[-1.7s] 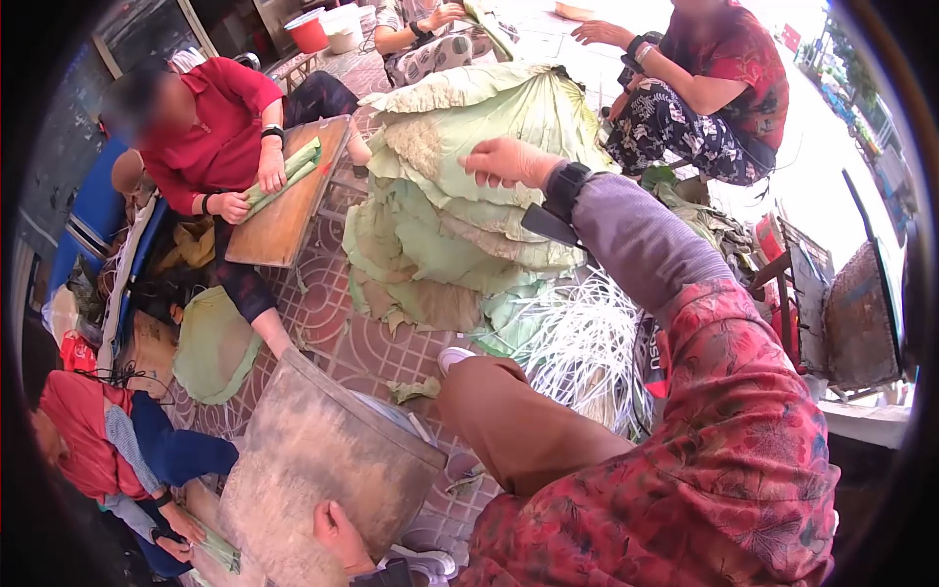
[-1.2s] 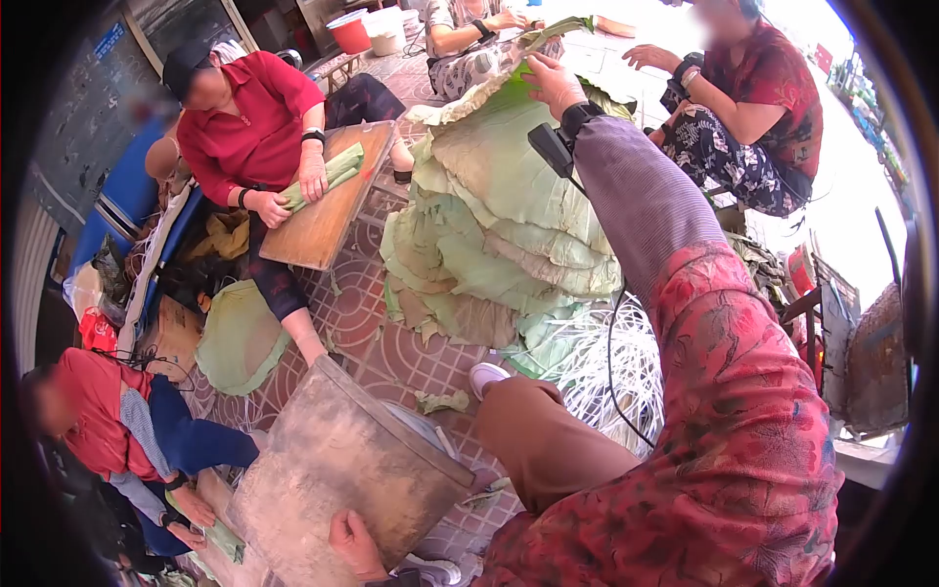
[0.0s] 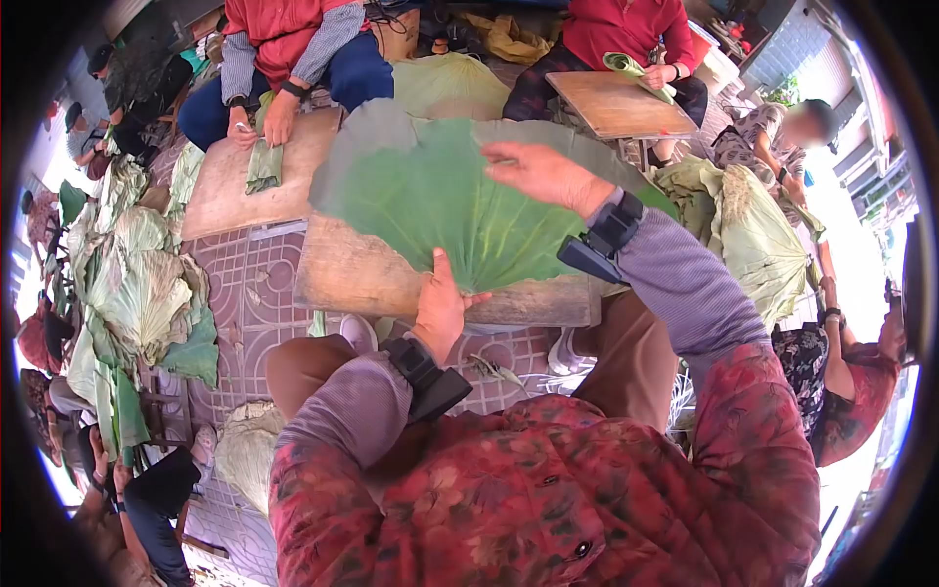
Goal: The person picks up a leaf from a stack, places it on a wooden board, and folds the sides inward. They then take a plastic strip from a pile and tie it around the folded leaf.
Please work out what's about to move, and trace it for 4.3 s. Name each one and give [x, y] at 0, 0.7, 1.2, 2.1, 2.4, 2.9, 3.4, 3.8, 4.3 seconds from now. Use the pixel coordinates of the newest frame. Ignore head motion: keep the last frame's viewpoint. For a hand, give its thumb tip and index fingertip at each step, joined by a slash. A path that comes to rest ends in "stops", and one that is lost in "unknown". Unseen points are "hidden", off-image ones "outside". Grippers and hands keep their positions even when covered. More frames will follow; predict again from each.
large green lotus leaf: [462, 198] [431, 205] stops
dry yellowish lotus leaf: [249, 455] [249, 455] [263, 470] [260, 467] [278, 467] [279, 465] [275, 460] [224, 453] [448, 110]
left hand: [440, 248]/[467, 252] [290, 389]/[305, 385] [291, 509]/[296, 503] [292, 489]/[291, 493] [324, 472]/[324, 476] [307, 515]/[319, 525] [305, 503]/[312, 506] [227, 466]/[228, 463] [447, 231]/[454, 216]
right hand: [487, 176]/[486, 154] [503, 277]/[488, 249] [510, 267]/[493, 239] [507, 263]/[493, 236] unknown

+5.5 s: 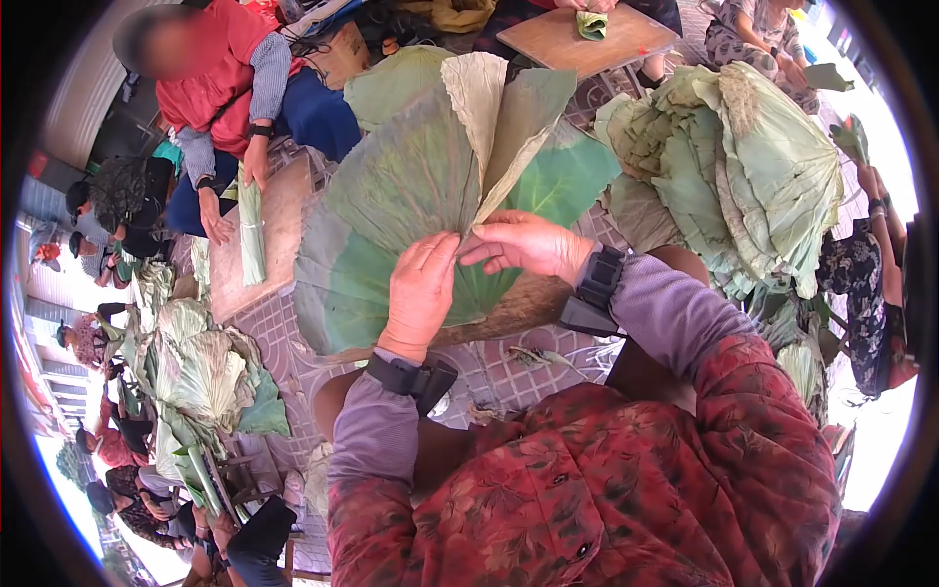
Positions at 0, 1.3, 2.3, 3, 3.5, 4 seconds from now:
large green lotus leaf: [433, 235] [443, 243] [414, 241] [408, 246] [428, 219] [434, 215]
dry yellowish lotus leaf: [440, 158] [442, 202] [357, 250] [357, 252] [389, 185] hidden
left hand: [454, 268]/[455, 240] [486, 302]/[493, 273] [492, 317]/[499, 288] [359, 331]/[375, 336] [402, 297]/[384, 259] [477, 285]/[465, 251]
right hand: [479, 229]/[465, 234] [558, 191]/[570, 190] [499, 260]/[481, 229] [490, 291]/[477, 256] [488, 295]/[475, 256] [495, 302]/[487, 270]

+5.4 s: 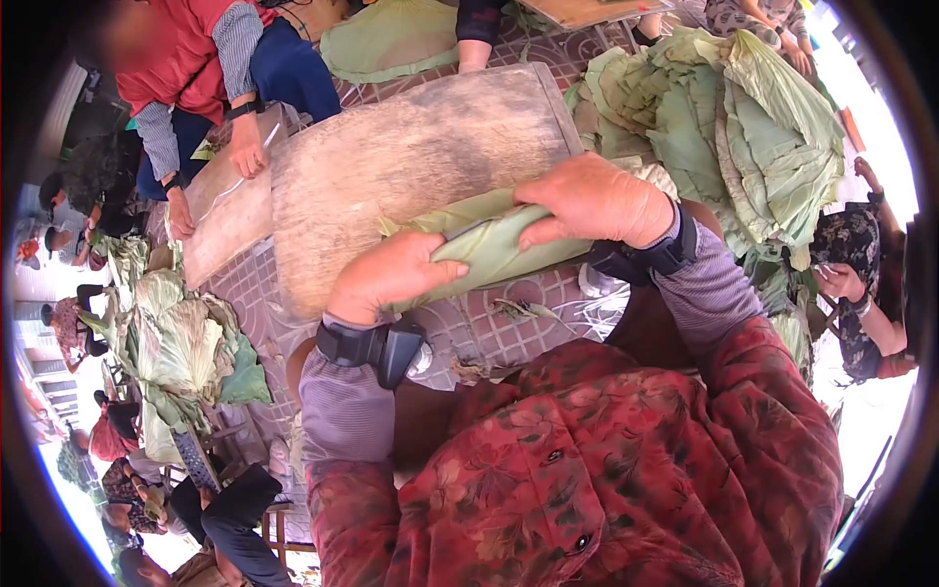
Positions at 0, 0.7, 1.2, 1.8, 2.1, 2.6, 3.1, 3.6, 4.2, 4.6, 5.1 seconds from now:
large green lotus leaf: [499, 235] [515, 220] [520, 214] [518, 203] [517, 198] [524, 188] [495, 185] [496, 186] [482, 122] [354, 139] [430, 130]
white plastic strip: hidden hidden hidden hidden hidden hidden hidden [671, 295] [756, 83] [550, 178] [470, 176]
left hand: [467, 276]/[455, 270] [461, 217]/[452, 221] [498, 253]/[467, 193] [478, 202]/[460, 190] [474, 191]/[459, 186] [470, 194]/[452, 172] [462, 191]/[440, 182] [453, 192]/[434, 186] [436, 178]/[436, 181] [407, 212]/[428, 191] [425, 183]/[447, 183]
right hand: [531, 249]/[533, 217] [502, 254]/[483, 201] [513, 245]/[490, 183] [514, 206]/[497, 164] [504, 221]/[491, 179] [711, 168]/[696, 150] [663, 300]/[662, 295] [671, 293]/[672, 298] [733, 118]/[732, 105] [458, 194]/[442, 188] [504, 191]/[496, 183]

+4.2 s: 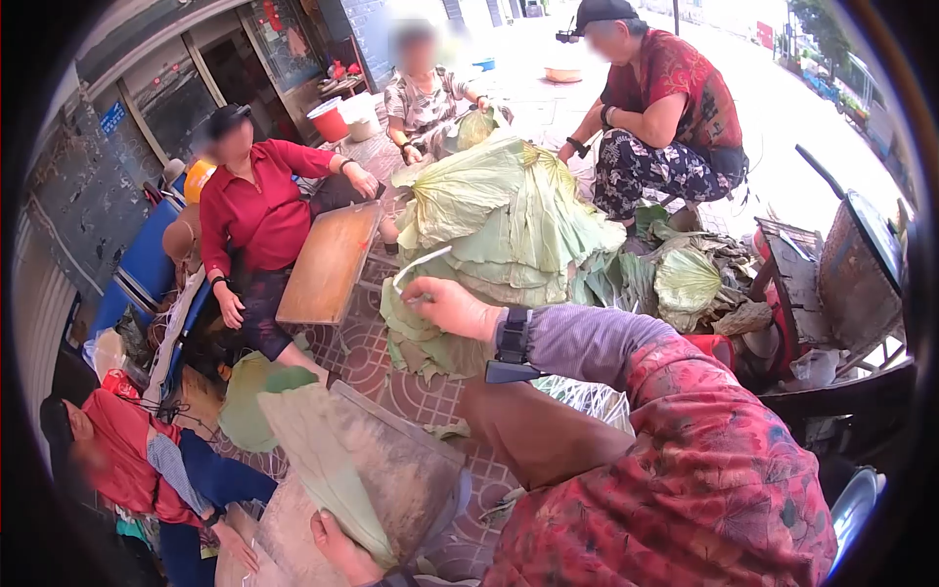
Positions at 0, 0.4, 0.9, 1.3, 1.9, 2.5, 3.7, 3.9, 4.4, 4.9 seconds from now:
large green lotus leaf: [326, 467] [281, 520] [308, 492] [362, 489] [350, 500] [354, 502] [356, 497] [356, 497] [360, 499] [379, 512]
white plastic strip: [403, 274] [380, 465] [350, 496] [327, 518] [322, 526] [355, 507] [374, 499] [373, 500] [375, 510] [290, 497]
left hand: [330, 515]/[334, 514] [334, 539]/[337, 521] [328, 521]/[339, 511] [357, 510]/[362, 515] [356, 525]/[348, 520] [387, 505]/[379, 497] [369, 503]/[373, 495] [360, 507]/[360, 502] [350, 526]/[361, 524] [284, 540]/[292, 526]
right hand: [416, 317]/[409, 309] [346, 515]/[339, 516] [368, 492]/[365, 487] [383, 518]/[350, 510] [385, 518]/[354, 507] [376, 514]/[350, 508] [381, 485]/[388, 473] [379, 484]/[394, 469] [381, 484]/[392, 473] [333, 462]/[310, 455]

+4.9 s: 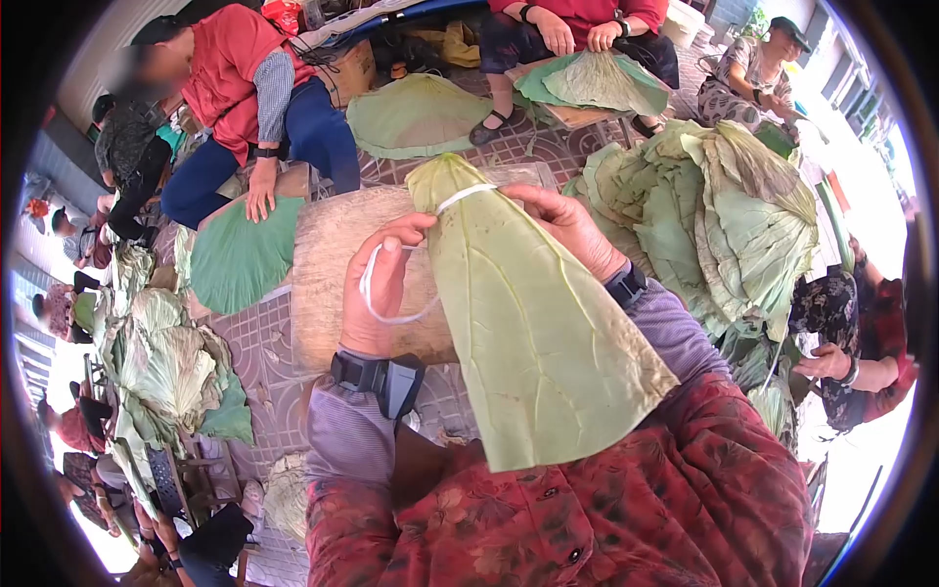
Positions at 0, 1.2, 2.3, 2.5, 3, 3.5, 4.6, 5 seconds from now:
large green lotus leaf: [528, 316] [488, 333] [495, 329] [494, 330] [490, 331] [497, 321] stops
white plastic strip: [443, 208] [430, 251] [466, 268] [467, 272] [469, 263] stops
left hand: [388, 242]/[415, 237] [431, 247]/[439, 244] [457, 267]/[466, 275] [461, 273]/[467, 276] [465, 268]/[459, 260] [473, 268]/[465, 266] [462, 260]/[456, 261] [440, 280]/[431, 286]
right hand: [517, 224]/[503, 194] [472, 263]/[454, 241] [500, 217]/[481, 218] [512, 194]/[495, 187] [474, 244]/[459, 239] [494, 220]/[477, 205] [492, 249]/[489, 239] [523, 252]/[523, 246]

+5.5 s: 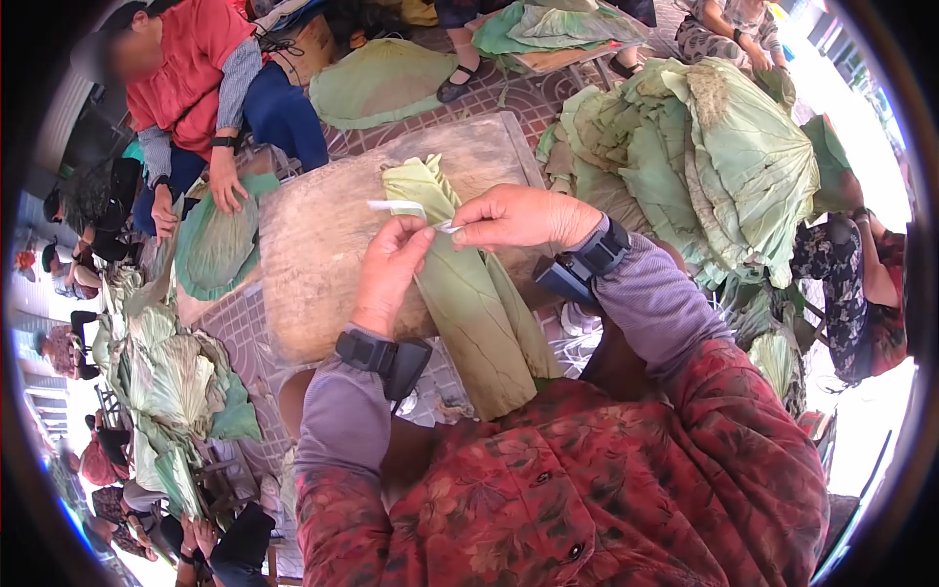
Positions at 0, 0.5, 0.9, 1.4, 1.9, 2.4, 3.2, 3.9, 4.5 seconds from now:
large green lotus leaf: [472, 289] [470, 290] [467, 290] [469, 293] [466, 294] [468, 297] [470, 296] [531, 269] [832, 133]
white plastic strip: [443, 227] [429, 241] [437, 243] [432, 244] [431, 239] [430, 231] [440, 234] [492, 186] hidden
left hand: [429, 235]/[430, 237] [441, 245]/[442, 238] [434, 243]/[439, 240] [433, 251]/[436, 243] [429, 245]/[430, 238] [427, 236]/[425, 226] [412, 254]/[400, 253] [393, 228]/[416, 227] [430, 261]/[435, 273]
right hand: [459, 246]/[463, 247] [445, 235]/[434, 219] [457, 250]/[458, 246] [450, 241]/[444, 235] [446, 242]/[442, 236] [445, 246]/[442, 239] [460, 225]/[465, 221] [546, 260]/[536, 229] [825, 158]/[827, 176]

